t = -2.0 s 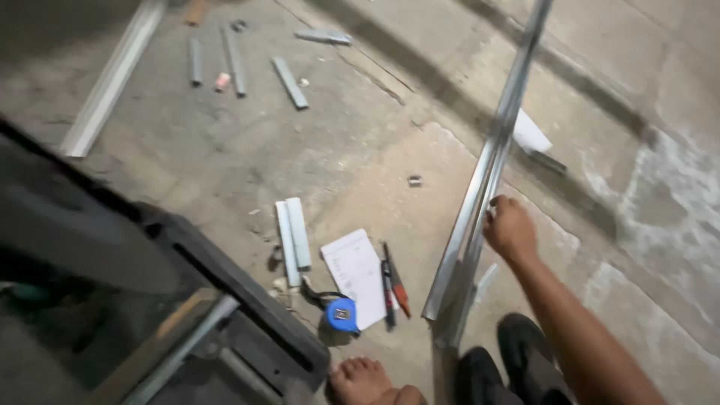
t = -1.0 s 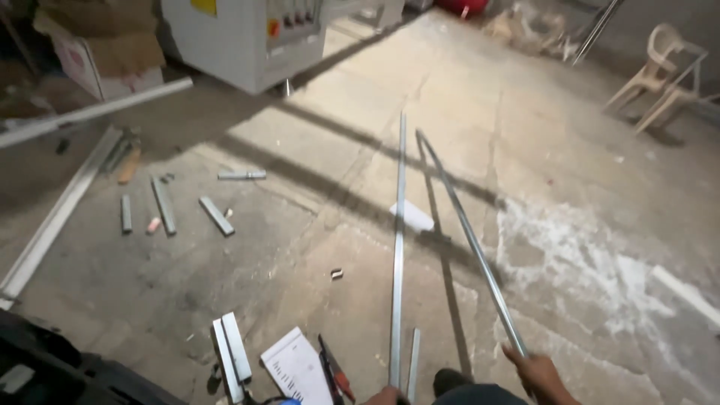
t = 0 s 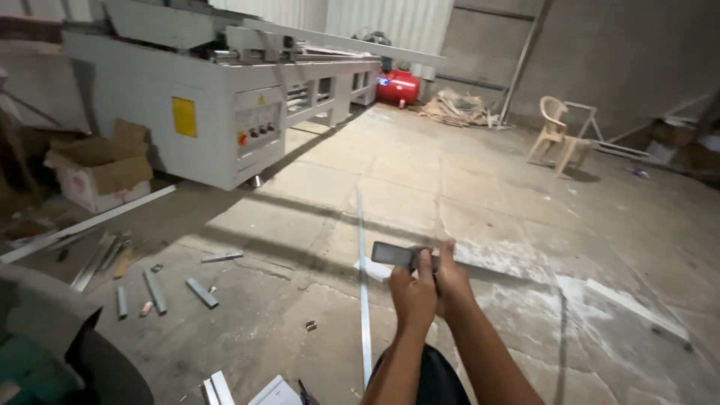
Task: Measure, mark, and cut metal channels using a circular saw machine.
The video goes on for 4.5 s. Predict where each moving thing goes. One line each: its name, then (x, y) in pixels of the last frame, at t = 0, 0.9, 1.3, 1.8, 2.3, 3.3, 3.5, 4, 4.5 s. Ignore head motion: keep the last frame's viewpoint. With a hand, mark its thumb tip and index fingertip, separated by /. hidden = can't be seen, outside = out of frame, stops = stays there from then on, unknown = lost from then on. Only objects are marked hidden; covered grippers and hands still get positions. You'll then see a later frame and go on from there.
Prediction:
long metal channel: (433, 260) (350, 335) (325, 377) (345, 379) (351, 382) (347, 377) (342, 375) (370, 374) (389, 373)
left hand: (436, 251)/(427, 243) (282, 311)/(293, 310) (220, 359)/(231, 359) (208, 362)/(219, 361) (207, 360)/(221, 367) (212, 354)/(221, 356) (209, 354)/(218, 355) (214, 352)/(219, 363) (212, 350)/(222, 367)

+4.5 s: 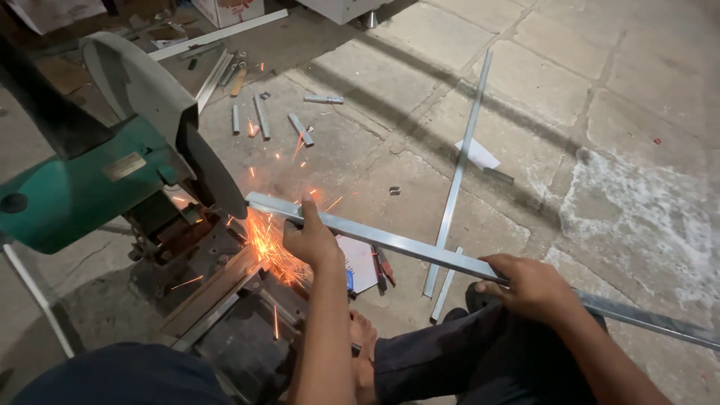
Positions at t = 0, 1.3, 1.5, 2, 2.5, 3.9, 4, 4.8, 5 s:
long metal channel: (472, 267) (439, 277) (447, 278) (457, 271) (464, 289) (411, 298) stops
left hand: (305, 195)/(312, 212) (306, 212)/(326, 218) (312, 206)/(326, 222) (317, 214)/(330, 208) (333, 212)/(328, 204) (317, 238)/(315, 228) (317, 236)/(316, 227) stops
right hand: (477, 288)/(479, 262) (464, 311)/(475, 307) (476, 300)/(472, 308) (481, 303)/(501, 288) (493, 307)/(507, 298) (457, 339)/(471, 335) (457, 340)/(470, 333) (457, 340)/(468, 331) (455, 339)/(465, 323)

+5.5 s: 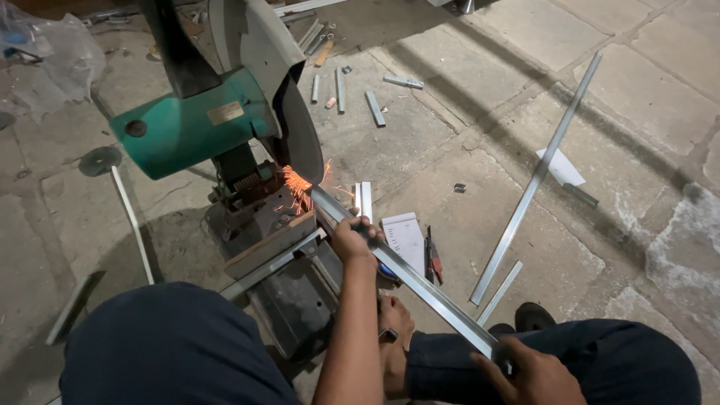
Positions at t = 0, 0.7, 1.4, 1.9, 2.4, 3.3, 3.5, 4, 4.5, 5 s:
long metal channel: (436, 300) (430, 299) (429, 297) (430, 298) (427, 295) (426, 293) (426, 289) stops
left hand: (356, 220)/(356, 209) (350, 215)/(351, 205) (349, 215)/(351, 205) (347, 215)/(348, 206) (346, 212)/(348, 203) (349, 210)/(352, 202) (349, 211)/(352, 204) (351, 211)/(352, 203) (350, 209)/(351, 204) (349, 204)/(352, 200)
right hand: (480, 360)/(495, 359) (466, 356)/(486, 358) (468, 356)/(486, 347) (465, 352)/(487, 354) (459, 349)/(483, 351) (465, 346)/(484, 346) (469, 347)/(482, 345) (472, 346)/(486, 339) stops

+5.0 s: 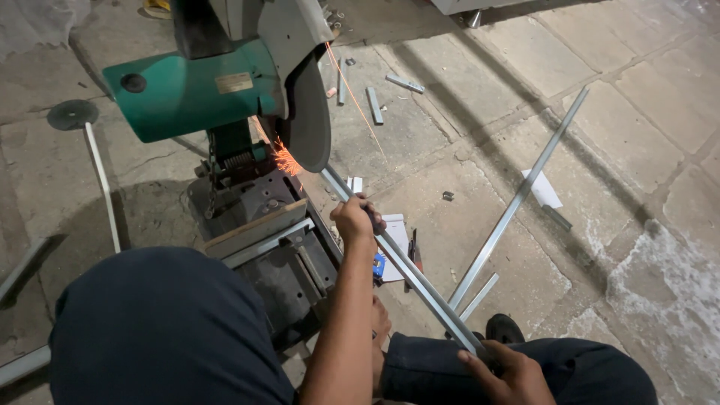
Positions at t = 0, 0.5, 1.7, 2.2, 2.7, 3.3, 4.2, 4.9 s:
long metal channel: (428, 295) (422, 300) (423, 299) (422, 298) (433, 290) (467, 293) (472, 323) hidden
left hand: (361, 201)/(363, 197) (354, 214)/(356, 208) (351, 209)/(356, 200) (355, 209)/(358, 205) (378, 195)/(378, 209) (384, 197)/(375, 209) (368, 199)/(386, 209) (576, 231)/(571, 241)
right hand: (465, 357)/(479, 352) (459, 359)/(471, 354) (459, 360)/(472, 352) (460, 356)/(475, 348) (491, 339)/(489, 348) (514, 322)/(507, 345) unknown

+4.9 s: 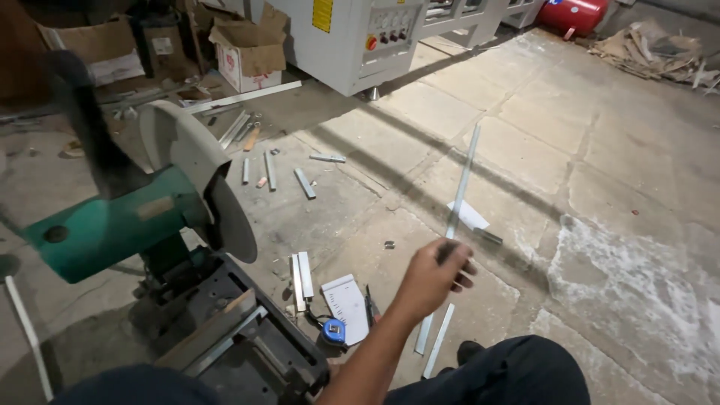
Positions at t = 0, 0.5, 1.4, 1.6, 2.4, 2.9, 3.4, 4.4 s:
left hand: (462, 245)/(466, 254) (402, 255)/(392, 271) (361, 272)/(379, 280) (356, 280)/(377, 287) (367, 278)/(376, 291) (377, 274)/(375, 280) (379, 274)/(382, 284) (379, 281)/(370, 279)

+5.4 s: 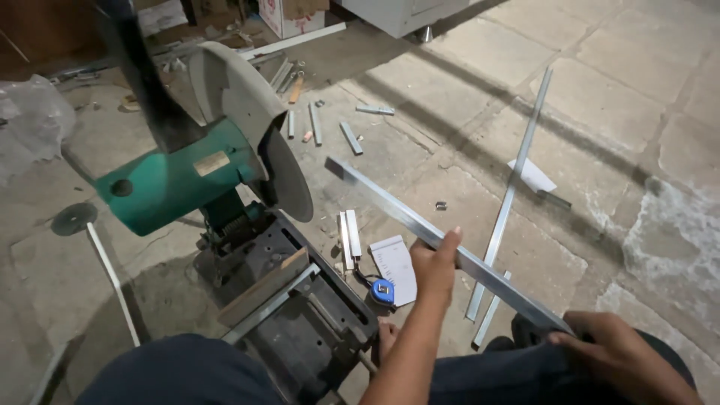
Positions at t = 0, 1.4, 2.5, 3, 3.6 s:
long metal channel: (495, 283) (447, 312) (444, 307) stops
left hand: (457, 231)/(451, 239) (393, 265)/(396, 259) (380, 255)/(382, 248) stops

